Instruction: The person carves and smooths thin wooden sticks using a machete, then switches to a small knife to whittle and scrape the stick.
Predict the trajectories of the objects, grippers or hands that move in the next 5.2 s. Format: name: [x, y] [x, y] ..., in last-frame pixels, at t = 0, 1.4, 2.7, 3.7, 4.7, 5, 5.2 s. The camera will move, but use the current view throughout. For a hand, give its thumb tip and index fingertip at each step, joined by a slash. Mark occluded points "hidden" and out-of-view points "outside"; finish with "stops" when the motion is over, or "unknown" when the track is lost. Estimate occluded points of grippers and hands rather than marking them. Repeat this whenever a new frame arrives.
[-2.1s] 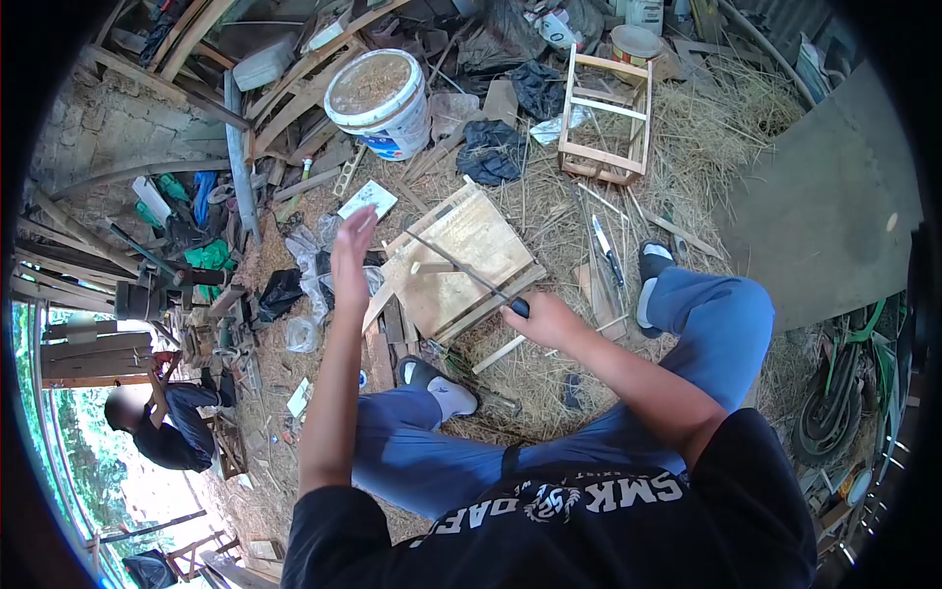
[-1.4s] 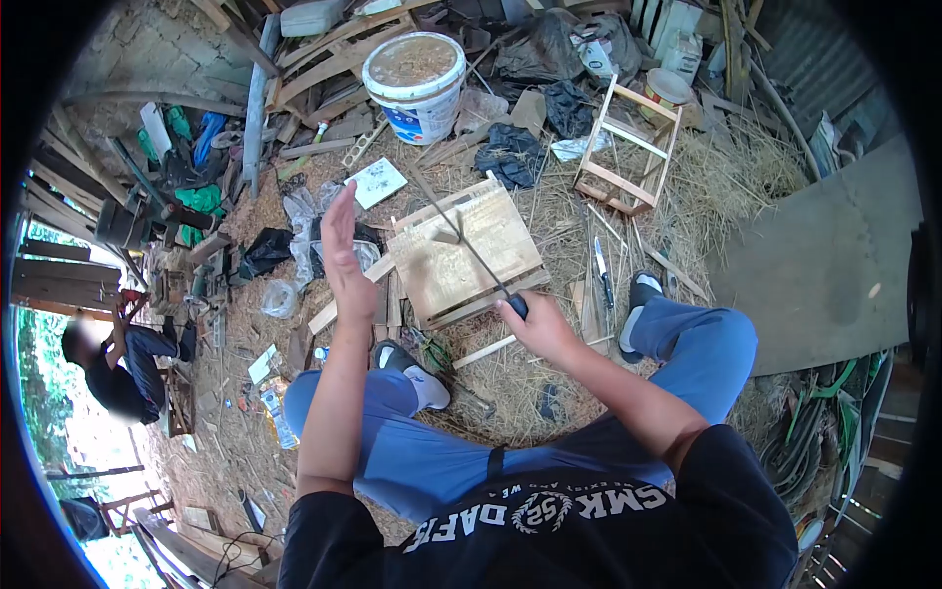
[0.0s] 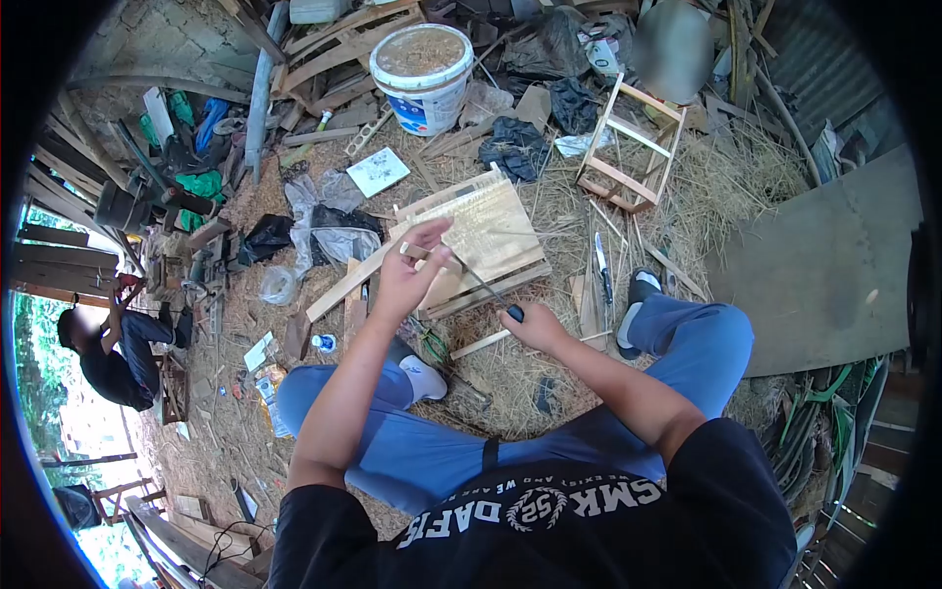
black-handled machete: [477, 278] [587, 259] [697, 230] [638, 212] [453, 175] [452, 176] [460, 176]
short flat wooden strip: [446, 261] [491, 340] hidden [470, 340] stops
long thin wooden stick: hidden hidden [611, 236] [459, 202] [450, 208] [456, 213] [462, 213]
left hand: [449, 250]/[443, 216] [467, 310]/[471, 326] [605, 239]/[610, 234] [466, 191]/[460, 182] [454, 215]/[449, 215] [458, 222]/[453, 220] [464, 224]/[460, 219]
right hand: [500, 314]/[517, 323] [578, 282]/[584, 298] [677, 246]/[676, 257] [618, 249]/[619, 257] [480, 243]/[484, 269] [479, 239]/[483, 263] [486, 237]/[491, 261]

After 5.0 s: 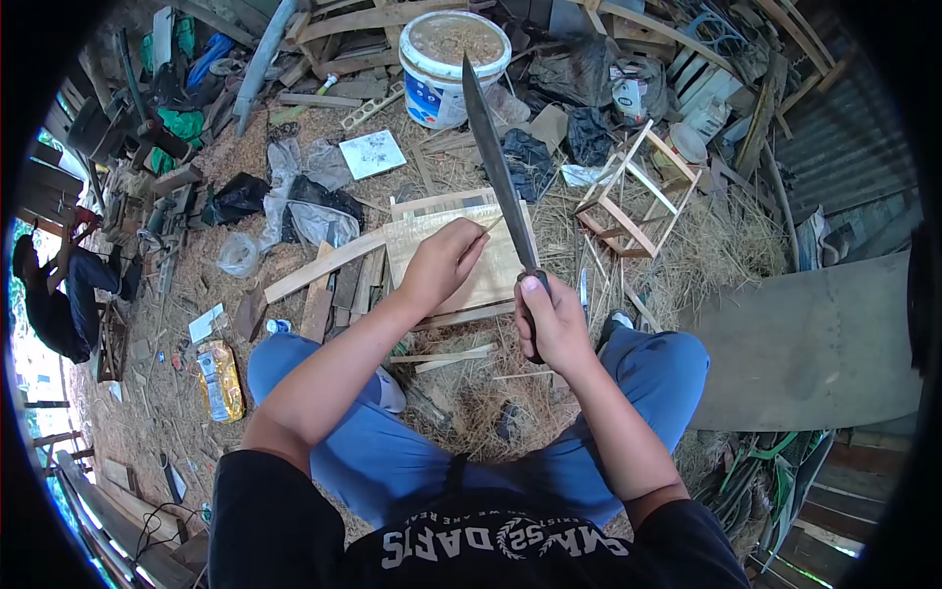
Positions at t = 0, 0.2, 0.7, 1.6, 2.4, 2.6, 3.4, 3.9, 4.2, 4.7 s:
black-handled machete: [505, 196] [513, 198] [517, 203] [492, 209] [498, 218] [500, 218] [474, 222] [477, 228] [480, 235] [475, 252]
long thin wooden stick: [483, 233] [490, 234] [493, 242] [489, 248] [495, 253] [498, 251] [475, 237] [502, 244] [512, 254] [502, 266]
left hand: [483, 243]/[477, 239] [490, 248]/[486, 241] [492, 253]/[489, 245] [488, 254]/[489, 247] [492, 253]/[486, 245] [483, 249]/[480, 240] [477, 239]/[471, 231] [490, 250]/[491, 238] [499, 260]/[499, 249] [486, 265]/[484, 259]
right hand: [522, 277]/[515, 302] [529, 276]/[523, 301] [535, 281]/[529, 308] [512, 307]/[517, 314] [512, 297]/[516, 314] [513, 294]/[514, 311] [478, 289]/[485, 301] [481, 290]/[487, 302] [485, 292]/[489, 307] [483, 313]/[489, 328]

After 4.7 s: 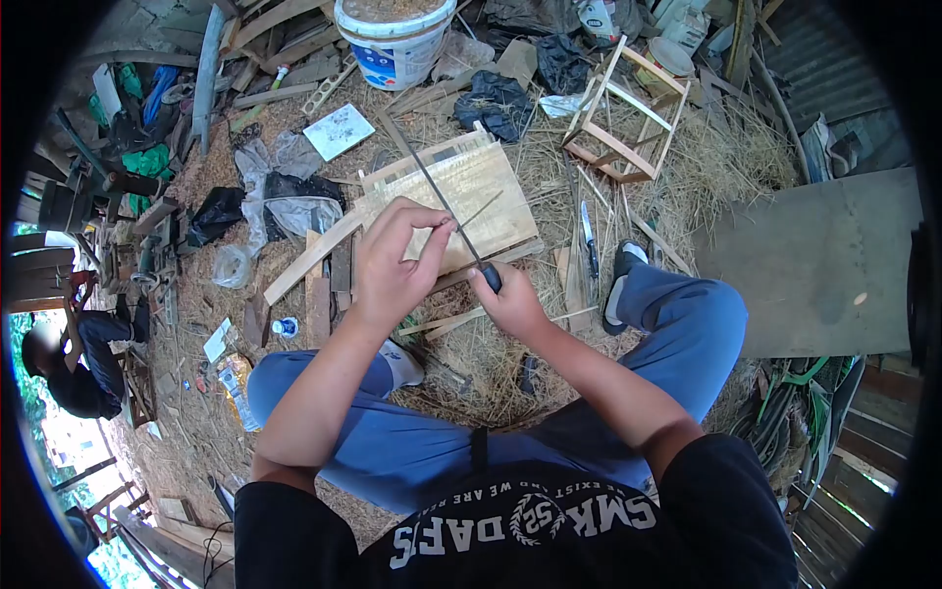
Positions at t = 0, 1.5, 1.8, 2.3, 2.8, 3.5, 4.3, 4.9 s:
black-handled machete: [447, 209] [510, 227] [579, 223] [452, 222] [440, 214] [456, 223] [485, 230] [461, 207]
long thin wooden stick: [465, 222] [439, 233] [454, 230] [461, 237] [453, 230] [467, 235] [461, 212] [450, 197]
left hand: [447, 225]/[442, 219] [424, 234]/[422, 222] [432, 237]/[433, 222] [443, 244]/[443, 236] [430, 239]/[435, 228] [451, 243]/[453, 234] [448, 217]/[450, 212] [432, 195]/[424, 196]
right hand: [469, 274]/[480, 287] [519, 269]/[523, 293] [572, 253]/[566, 280] [480, 296]/[488, 319] [469, 292]/[477, 308] [492, 287]/[498, 292] [505, 281]/[514, 296] [483, 271]/[496, 297]

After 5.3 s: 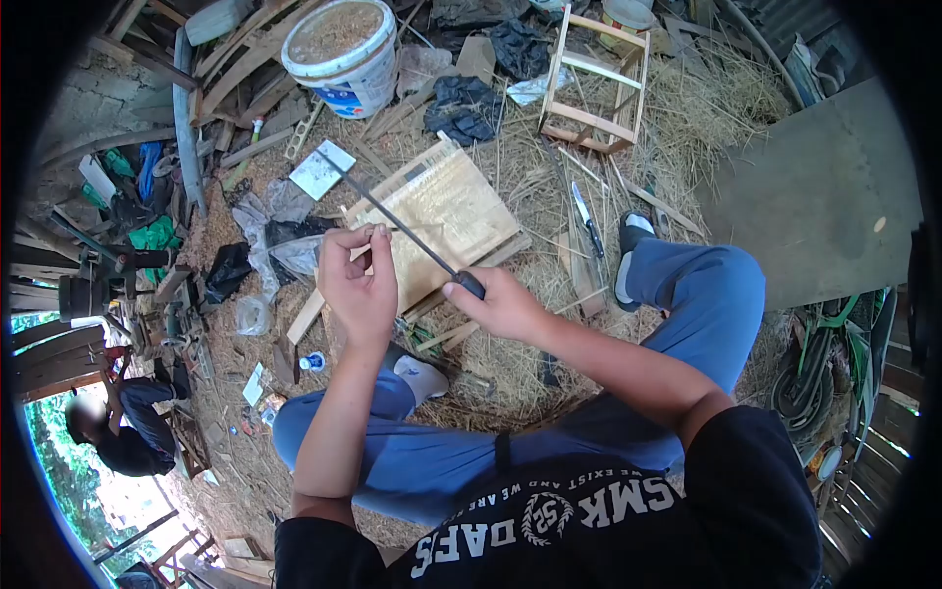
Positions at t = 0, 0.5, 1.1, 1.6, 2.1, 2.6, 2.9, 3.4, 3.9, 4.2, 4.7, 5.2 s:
black-handled machete: [400, 227] [439, 246] [428, 249] [458, 246] [428, 253] [455, 245] [457, 245] [434, 250] [456, 251] [459, 256] [456, 245] [431, 252]
long thin wooden stick: [396, 228] [392, 231] [384, 226] [381, 223] [391, 232] [388, 230] [381, 228] [373, 230] stops
left hand: [379, 234]/[371, 237] [378, 232]/[369, 240] [367, 227]/[359, 235] [362, 222]/[355, 229] [376, 240]/[370, 235] [374, 234]/[369, 232] [363, 231]/[358, 231] [353, 228]/[345, 235] [351, 228]/[342, 237] [351, 230]/[343, 237] [352, 234]/[347, 233] [359, 241]/[353, 238]
right hand: [452, 286]/[469, 306] [467, 297]/[481, 307] [469, 303]/[486, 315] [480, 298]/[497, 314] [466, 301]/[482, 310] [479, 296]/[495, 309] [480, 297]/[498, 311] [471, 299]/[490, 316] [475, 303]/[493, 316] [478, 306]/[496, 318] [484, 288]/[501, 307] [476, 303]/[493, 304]

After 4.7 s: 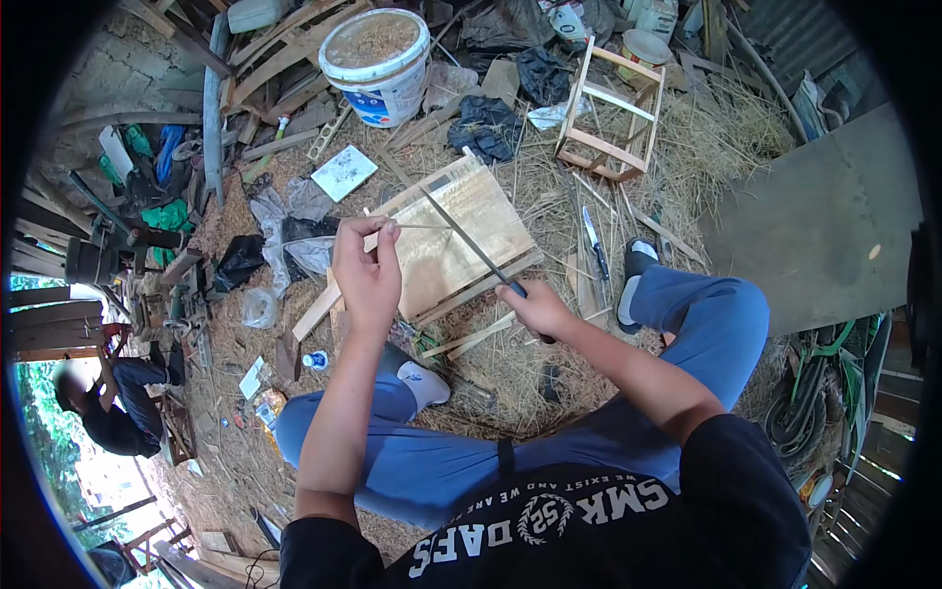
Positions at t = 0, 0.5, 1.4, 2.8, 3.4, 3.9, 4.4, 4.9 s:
black-handled machete: [477, 252] [453, 256] [474, 252] [565, 183] [568, 181] [566, 164] [559, 176] [536, 183]
long thin wooden stick: [406, 225] [410, 229] [412, 236] [431, 223] [451, 246] [462, 258] [460, 268] [475, 281]
left hand: [388, 226]/[383, 225] [394, 233]/[388, 230] [392, 244]/[388, 239] [317, 239]/[315, 235] [356, 248]/[358, 247] [396, 266]/[367, 244] [422, 291]/[401, 262] [445, 300]/[443, 281]
right hand: [500, 294]/[514, 314] [492, 306]/[507, 309] [496, 297]/[509, 315] [548, 219]/[542, 237] [544, 238]/[555, 246] [541, 241]/[552, 251] [540, 242]/[549, 254] [528, 251]/[537, 256]

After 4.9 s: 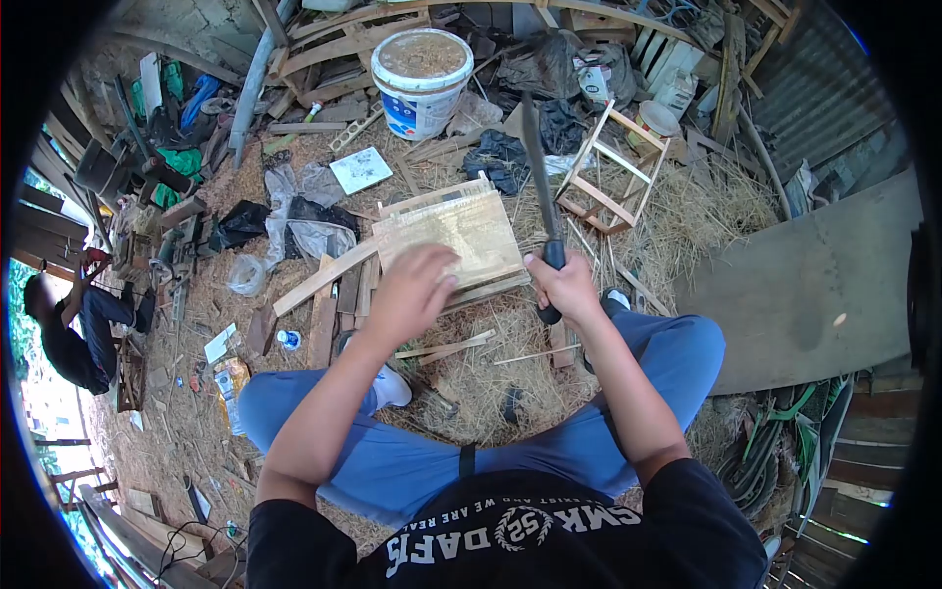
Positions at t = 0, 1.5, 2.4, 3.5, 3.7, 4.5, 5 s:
black-handled machete: [545, 203] [491, 240] [463, 247] [456, 247] [449, 243] [458, 258] [460, 262]
long thin wooden stick: [478, 271] [435, 238] [442, 233] [466, 243] [465, 242] stops
left hand: [452, 279]/[454, 262] [400, 212]/[407, 210] [417, 237]/[408, 243] [452, 249]/[444, 250] [450, 250]/[442, 251] stops
right hand: [527, 258]/[532, 264] [489, 290]/[493, 293] [479, 308]/[483, 309] [482, 314]/[488, 310] [480, 312]/[486, 306] [483, 319]/[492, 321] [480, 324]/[488, 326]

